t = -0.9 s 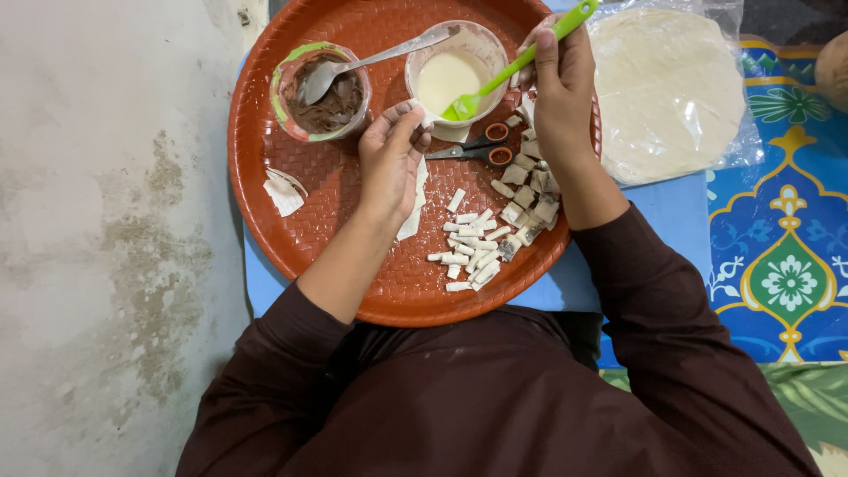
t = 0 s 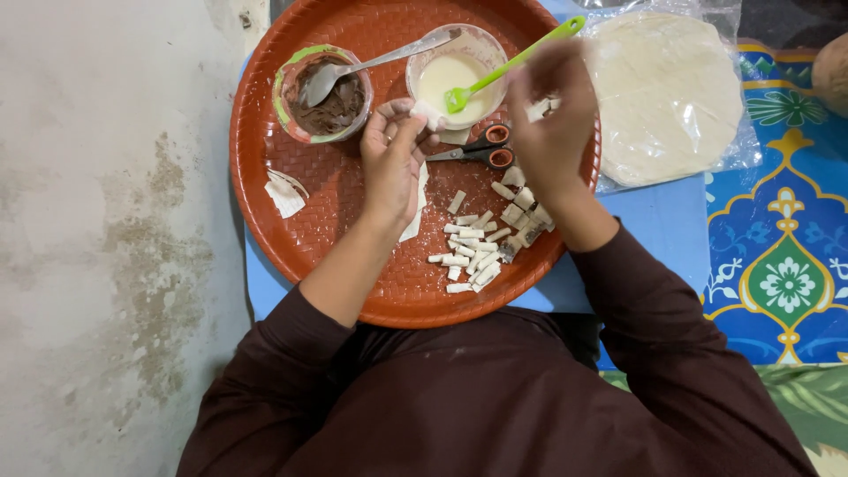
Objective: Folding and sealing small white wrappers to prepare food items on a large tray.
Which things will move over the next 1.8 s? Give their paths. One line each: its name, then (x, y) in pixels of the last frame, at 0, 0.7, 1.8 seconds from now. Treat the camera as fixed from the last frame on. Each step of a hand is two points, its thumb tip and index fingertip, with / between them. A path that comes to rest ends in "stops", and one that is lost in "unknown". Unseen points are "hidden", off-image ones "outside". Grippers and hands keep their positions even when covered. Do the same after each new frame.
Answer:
small white wrapper: (425, 114) (440, 126) (440, 131)
left hand: (420, 120)/(411, 104) (432, 137)/(414, 126) (441, 139)/(419, 117)
right hand: (512, 74)/(527, 65) (451, 144)/(451, 140) (456, 133)/(458, 131)

